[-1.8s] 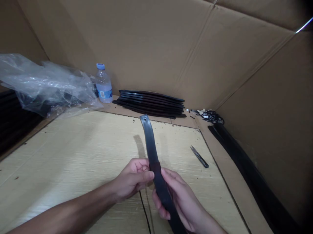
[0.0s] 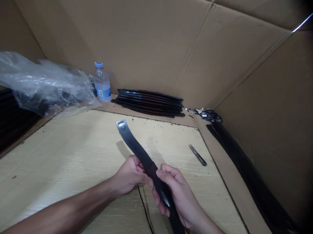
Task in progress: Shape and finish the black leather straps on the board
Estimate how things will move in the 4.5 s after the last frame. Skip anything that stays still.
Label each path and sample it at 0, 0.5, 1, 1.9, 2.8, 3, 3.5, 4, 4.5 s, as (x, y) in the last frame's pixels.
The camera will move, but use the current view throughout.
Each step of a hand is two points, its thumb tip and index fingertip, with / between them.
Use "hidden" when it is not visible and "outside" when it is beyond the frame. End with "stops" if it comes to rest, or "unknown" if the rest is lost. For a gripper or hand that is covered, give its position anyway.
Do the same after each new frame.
black leather strap: (158, 183) (159, 184) (159, 181) (155, 179) (154, 174) (156, 172) (155, 170) (154, 173) (153, 172)
thin dark cord: (145, 207) (146, 207) (145, 208) (142, 208) (142, 204) (141, 204) (142, 204) (141, 203) (140, 203)
left hand: (156, 187)/(156, 177) (157, 185)/(157, 175) (156, 181)/(155, 175) (153, 178)/(157, 174) (152, 166)/(151, 161) (152, 164)/(146, 165) (146, 158)/(143, 164) (150, 164)/(144, 168) (152, 167)/(151, 162)
right hand: (157, 169)/(159, 182) (158, 170)/(160, 181) (159, 165)/(157, 178) (150, 195)/(155, 186) (151, 184)/(152, 175) (152, 178)/(158, 176) (156, 173)/(155, 165) (157, 169)/(161, 177) (151, 179)/(151, 168)

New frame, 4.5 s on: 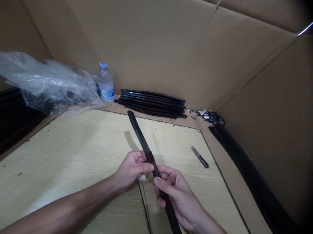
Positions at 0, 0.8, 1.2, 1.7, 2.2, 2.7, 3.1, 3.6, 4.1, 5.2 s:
black leather strap: (156, 172) (158, 171) (158, 174) (158, 173) (162, 179) (162, 178) (159, 171) (157, 177) (157, 169) (155, 173)
thin dark cord: (143, 203) (145, 204) (146, 204) (146, 204) (147, 208) (149, 208) (146, 205) (146, 207) (145, 203) (144, 205)
left hand: (156, 168)/(154, 162) (151, 163)/(151, 165) (154, 164)/(146, 168) (157, 172)/(157, 166) (159, 178)/(162, 176) (159, 174)/(159, 171) (154, 163)/(145, 167) (156, 175)/(160, 172) (152, 159)/(145, 162) (155, 169)/(153, 166)
right hand: (155, 179)/(154, 169) (157, 177)/(156, 173) (160, 169)/(162, 177) (156, 178)/(157, 177) (163, 165)/(159, 176) (163, 164)/(158, 177) (163, 172)/(168, 176) (153, 189)/(162, 185) (162, 168)/(159, 169) (154, 187)/(155, 173)

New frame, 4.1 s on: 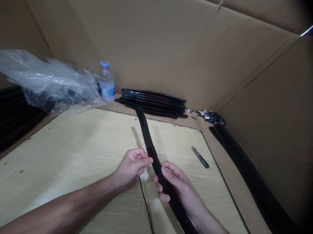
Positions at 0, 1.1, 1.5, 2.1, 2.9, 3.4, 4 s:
thin dark cord: (145, 201) (144, 204) (146, 203) (142, 205) (143, 208) (144, 206) (143, 205)
left hand: (153, 159)/(145, 161) (155, 168)/(154, 165) (154, 162)/(148, 166) (155, 159)/(154, 163) (158, 168)/(160, 169) (157, 165)/(150, 175) (156, 166)/(156, 172)
right hand: (163, 167)/(159, 168) (155, 186)/(155, 172) (162, 170)/(164, 174) (159, 175)/(156, 162) (151, 183)/(151, 178) (157, 175)/(161, 174) (159, 178)/(157, 167)

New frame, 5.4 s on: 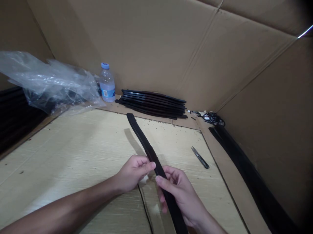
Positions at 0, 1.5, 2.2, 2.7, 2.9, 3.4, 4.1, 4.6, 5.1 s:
black leather strap: (159, 170) (157, 171) (158, 172) (160, 171) (159, 169) (160, 172) (164, 174) (165, 176) (163, 173)
left hand: (156, 163)/(151, 174) (157, 169)/(156, 174) (157, 171)/(154, 179) (156, 165)/(152, 179) (157, 166)/(156, 176) (161, 173)/(167, 175) (161, 169)/(163, 172) (162, 174)/(162, 176) (156, 164)/(149, 170)
right hand: (156, 178)/(155, 177) (155, 182)/(158, 179) (158, 177)/(157, 177) (163, 166)/(166, 174) (161, 169)/(163, 171) (154, 182)/(155, 176) (165, 164)/(164, 173) (165, 163)/(163, 185) (166, 163)/(166, 174)

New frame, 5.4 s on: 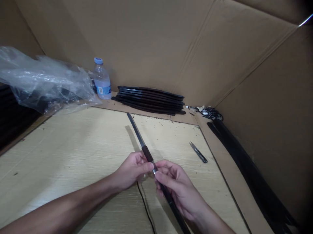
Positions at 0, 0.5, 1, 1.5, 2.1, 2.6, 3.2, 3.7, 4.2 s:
left hand: (155, 165)/(156, 165) (154, 163)/(154, 166) (153, 159)/(154, 163) (153, 157)/(145, 162) (156, 165)/(152, 166) (155, 167)/(153, 165) (153, 161)/(146, 166) (157, 169)/(157, 166) (155, 163)/(147, 168)
right hand: (156, 173)/(156, 168) (153, 178)/(157, 176) (157, 170)/(161, 171) (160, 166)/(160, 167) (154, 174)/(162, 173) (156, 171)/(155, 166) (161, 164)/(164, 172) (155, 172)/(154, 174) (164, 161)/(164, 172)

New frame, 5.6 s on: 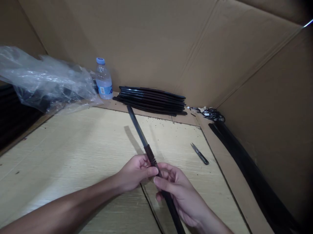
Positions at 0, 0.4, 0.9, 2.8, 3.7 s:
black leather strap: (156, 168) (159, 166) (156, 172) (159, 189) (159, 185)
thin dark cord: (150, 206) (151, 209) (156, 219) outside (247, 198)
left hand: (159, 171)/(160, 170) (158, 164)/(155, 169) (157, 165)/(152, 170) (159, 171)/(152, 174) (158, 168)/(153, 169)
right hand: (154, 178)/(156, 168) (160, 170)/(165, 171) (153, 185)/(160, 170) unknown

